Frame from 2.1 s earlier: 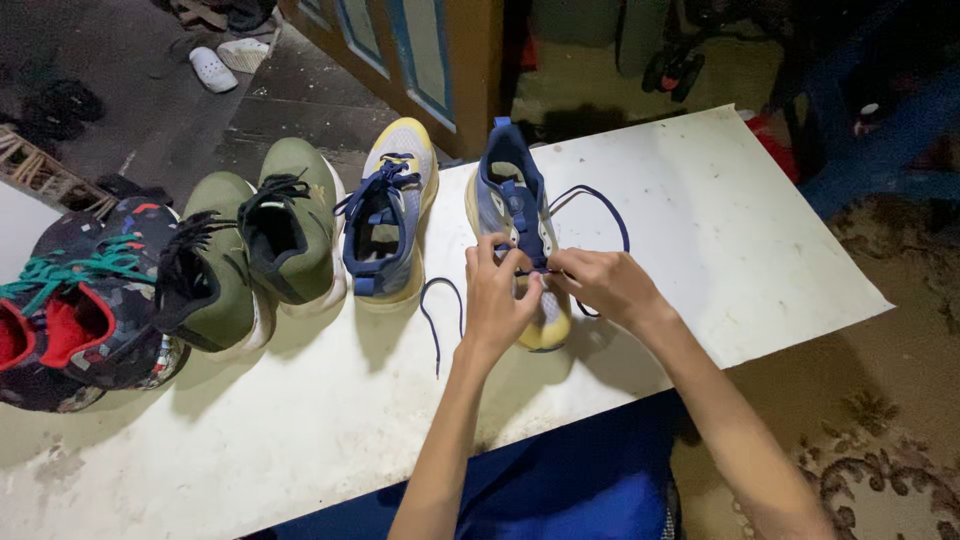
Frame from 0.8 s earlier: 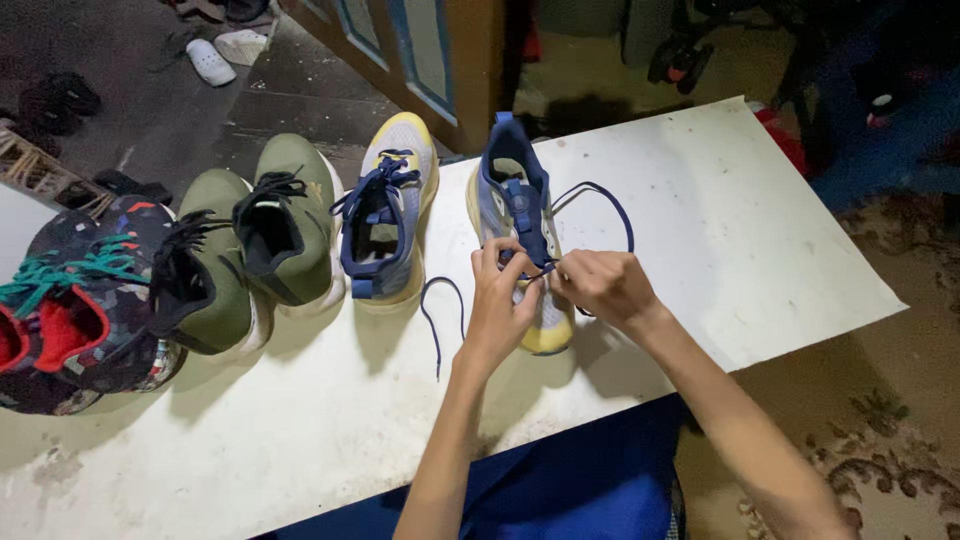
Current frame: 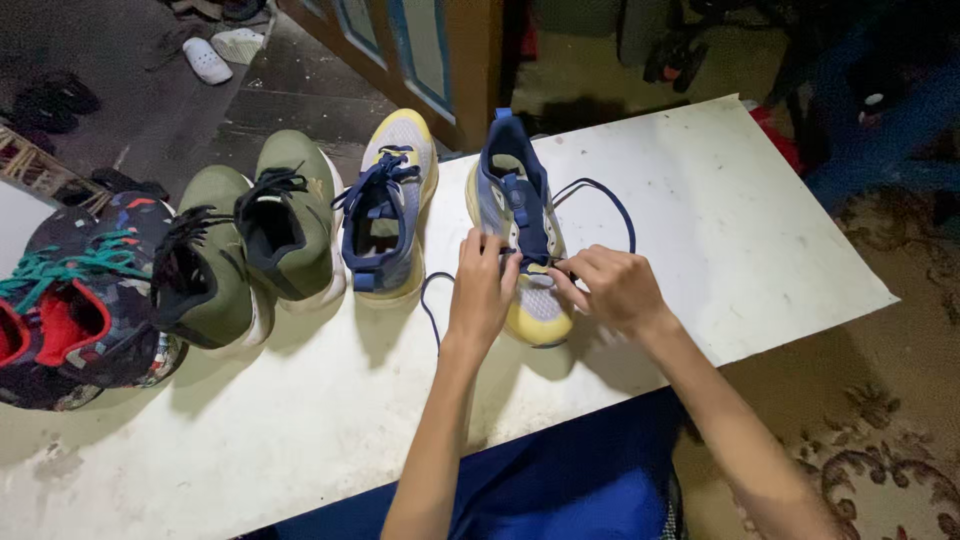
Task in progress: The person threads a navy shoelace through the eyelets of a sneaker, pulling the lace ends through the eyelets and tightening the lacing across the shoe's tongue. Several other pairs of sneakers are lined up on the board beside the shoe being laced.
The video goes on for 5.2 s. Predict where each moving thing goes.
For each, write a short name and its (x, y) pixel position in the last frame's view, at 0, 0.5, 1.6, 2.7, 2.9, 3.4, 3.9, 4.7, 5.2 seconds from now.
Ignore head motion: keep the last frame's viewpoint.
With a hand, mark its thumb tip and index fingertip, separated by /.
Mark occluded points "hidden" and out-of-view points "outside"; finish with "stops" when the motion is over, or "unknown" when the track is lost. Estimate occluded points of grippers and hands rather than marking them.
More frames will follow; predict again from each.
navy shoelace: (537, 262) (535, 262) (563, 234) (549, 236) (544, 243) (554, 249) (541, 250) (546, 253) (551, 252)
left hand: (517, 258)/(505, 247) (517, 255)/(512, 247) (573, 249)/(571, 229) (510, 234)/(516, 231) (485, 236)/(478, 205) (550, 257)/(549, 248) (531, 246)/(528, 237) (547, 249)/(538, 252) (554, 254)/(543, 255)
right hand: (556, 275)/(565, 269) (553, 265)/(565, 264) (587, 228)/(582, 216) (592, 246)/(592, 240) (597, 258)/(599, 246) (569, 228)/(572, 229) (548, 243)/(554, 242) (564, 242)/(556, 246) (566, 246)/(554, 245)

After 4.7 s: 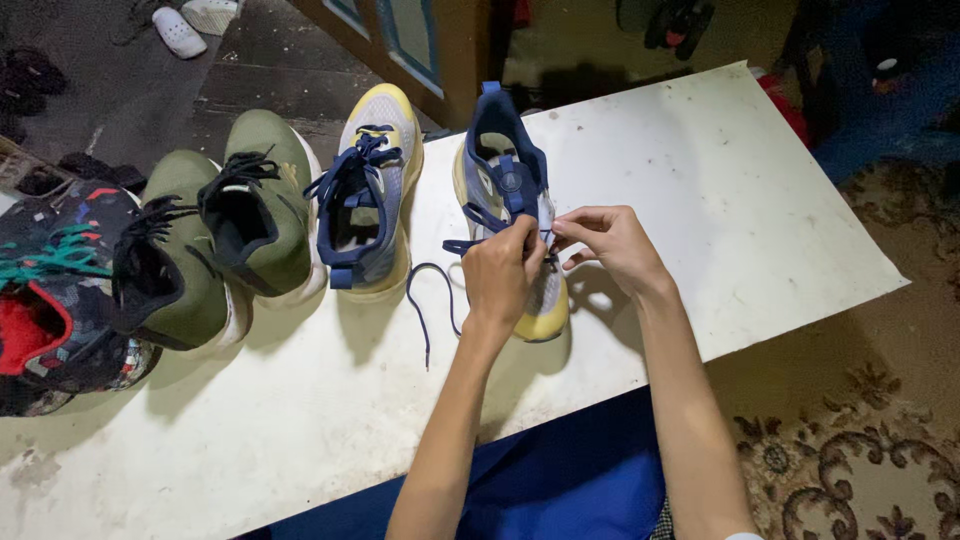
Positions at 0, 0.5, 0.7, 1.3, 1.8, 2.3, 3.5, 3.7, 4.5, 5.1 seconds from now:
navy shoelace: (540, 237) (545, 236) (547, 236) (559, 229) (558, 232) (561, 227) (564, 231) (557, 223) (552, 232) (571, 230)
left hand: (541, 233)/(531, 236) (548, 238)/(536, 239) (549, 233)/(544, 228) (546, 238)/(512, 204) (545, 239)/(487, 186) (542, 243)/(485, 188) (541, 239)/(491, 192) (523, 239)/(497, 209) (486, 237)/(477, 238) (496, 234)/(486, 239)
right hand: (559, 225)/(551, 229) (561, 229)/(548, 228) (560, 232)/(552, 231) (710, 236)/(700, 239) (593, 229)/(600, 209) (652, 234)/(647, 232) (650, 240)/(657, 242) (594, 248)/(602, 236) (571, 227)/(562, 229) (729, 213)/(761, 214)

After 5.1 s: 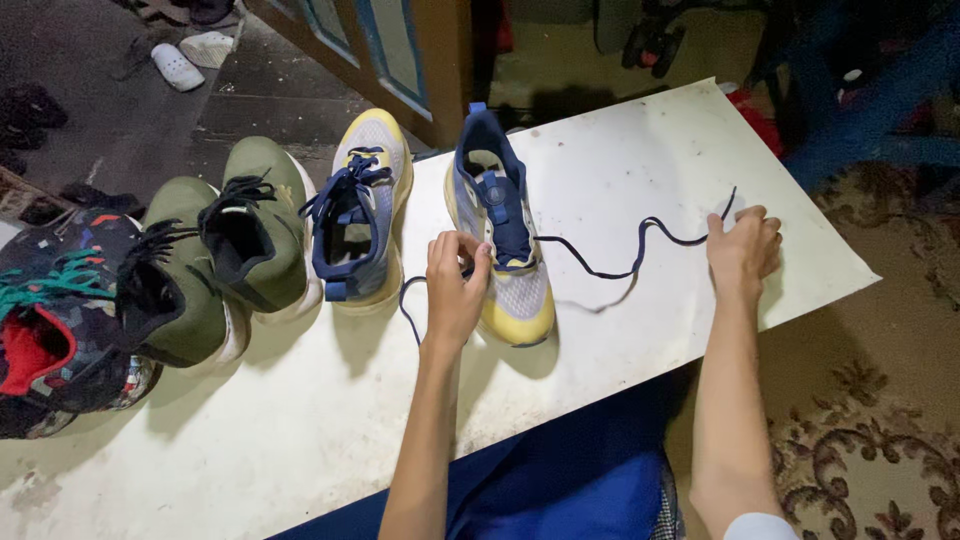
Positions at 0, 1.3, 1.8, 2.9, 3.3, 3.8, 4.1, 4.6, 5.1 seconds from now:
navy shoelace: (561, 241) (552, 242) (500, 241) (494, 247) (492, 245) (491, 243) (473, 233) (483, 235) (479, 228)
left hand: (486, 246)/(477, 252) (482, 239)/(481, 244) (478, 240)/(478, 243) (482, 241)/(481, 242) (485, 242)/(481, 242) (479, 233)/(477, 234) (403, 215)/(406, 217) (477, 226)/(456, 215) (415, 204)/(407, 201)
right hand: (712, 220)/(742, 219) (556, 219)/(556, 214) (513, 244)/(506, 231) (495, 241)/(505, 232) (497, 240)/(505, 233) (488, 245)/(499, 219) (498, 259)/(527, 202) stops

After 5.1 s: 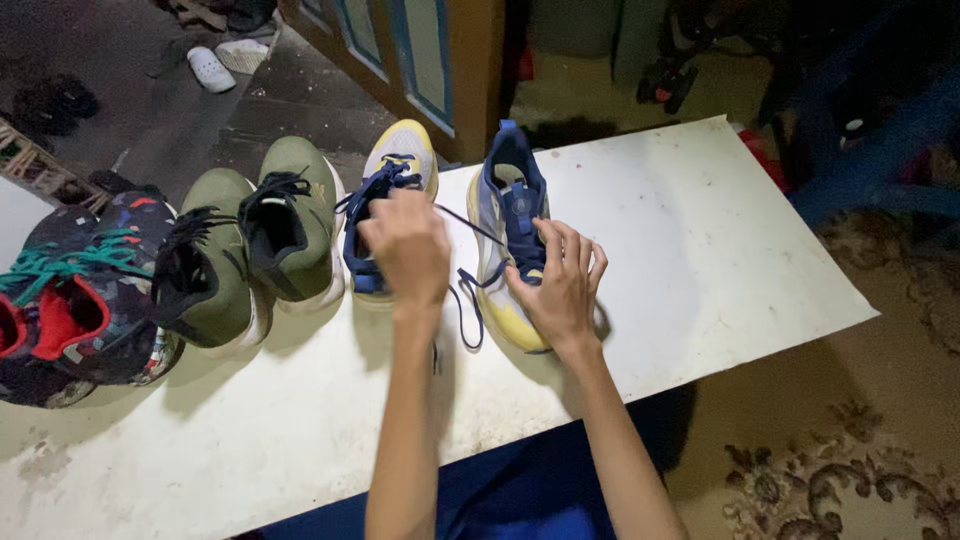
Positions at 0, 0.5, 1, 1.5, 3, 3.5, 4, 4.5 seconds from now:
navy shoelace: (495, 240) (489, 244) (496, 241) (489, 240) (462, 279) (462, 278) (463, 275) (554, 238)
left hand: (436, 212)/(428, 209) (419, 211)/(401, 178) (464, 223)/(459, 218) (448, 241)/(438, 211) (528, 242)/(529, 235) (542, 239)/(538, 239) (542, 237)/(539, 237) (548, 247)/(521, 222)
right hand: (509, 271)/(538, 220) (512, 269)/(536, 221) (509, 272)/(538, 223) (513, 269)/(535, 223) (554, 231)/(548, 235) (556, 237)/(550, 238) (551, 239)/(547, 238) (700, 218)/(693, 219)

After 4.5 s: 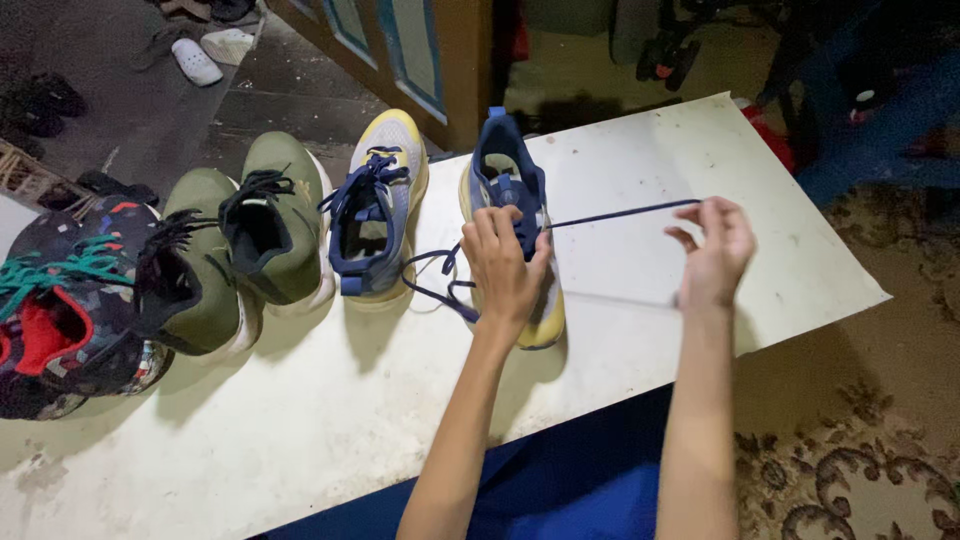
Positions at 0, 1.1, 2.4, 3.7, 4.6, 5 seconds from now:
navy shoelace: (552, 226) (562, 224) (562, 224) (528, 243) stops
left hand: (546, 237)/(517, 213) (539, 237)/(492, 214) (540, 239)/(491, 220) (514, 247)/(498, 225) (492, 229)/(486, 223) (516, 185)/(506, 175)
right hand: (704, 202)/(696, 203) (724, 196)/(710, 202) (636, 201)/(642, 204) (547, 219)/(566, 225) (588, 224)/(604, 224) (589, 220)/(580, 223)

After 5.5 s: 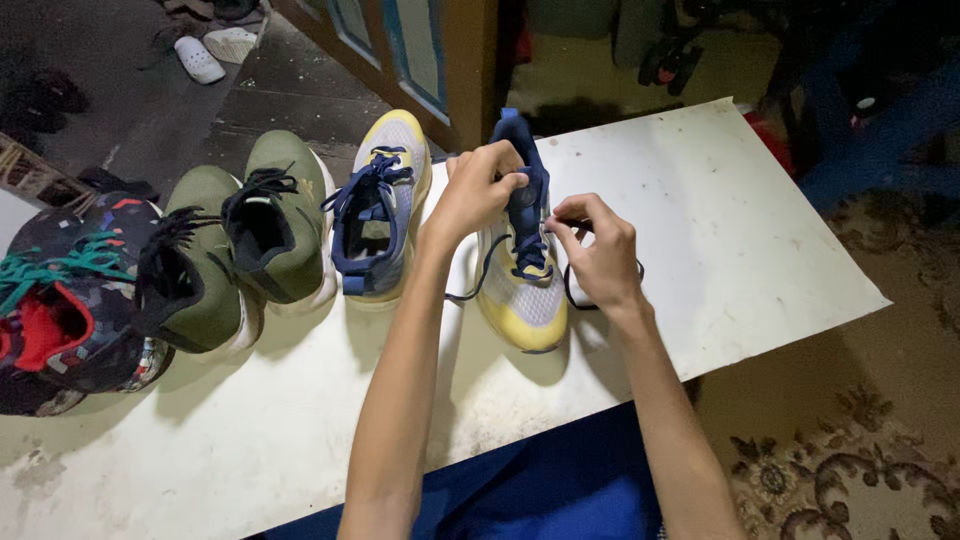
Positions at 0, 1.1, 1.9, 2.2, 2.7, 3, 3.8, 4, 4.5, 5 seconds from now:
navy shoelace: (530, 249) (527, 248) (515, 238) (533, 242) (552, 217) (535, 222) (540, 248) (542, 238) (524, 239) (517, 243)
left hand: (524, 179)/(517, 175) (524, 174)/(518, 170) (528, 172)/(521, 164) (529, 172)/(522, 165) (537, 221)/(531, 205) (504, 141)/(503, 133) (519, 238)/(500, 221) (525, 233)/(498, 222) (505, 232)/(500, 228) (505, 237)/(501, 229)
right hand: (550, 222)/(562, 210) (539, 223)/(546, 207) (526, 221)/(532, 215) (553, 174)/(556, 172) (688, 108)/(679, 107) (686, 128)/(688, 124) (740, 118)/(746, 115) (664, 151)/(660, 143) (527, 228)/(524, 214) (514, 226)/(515, 215)

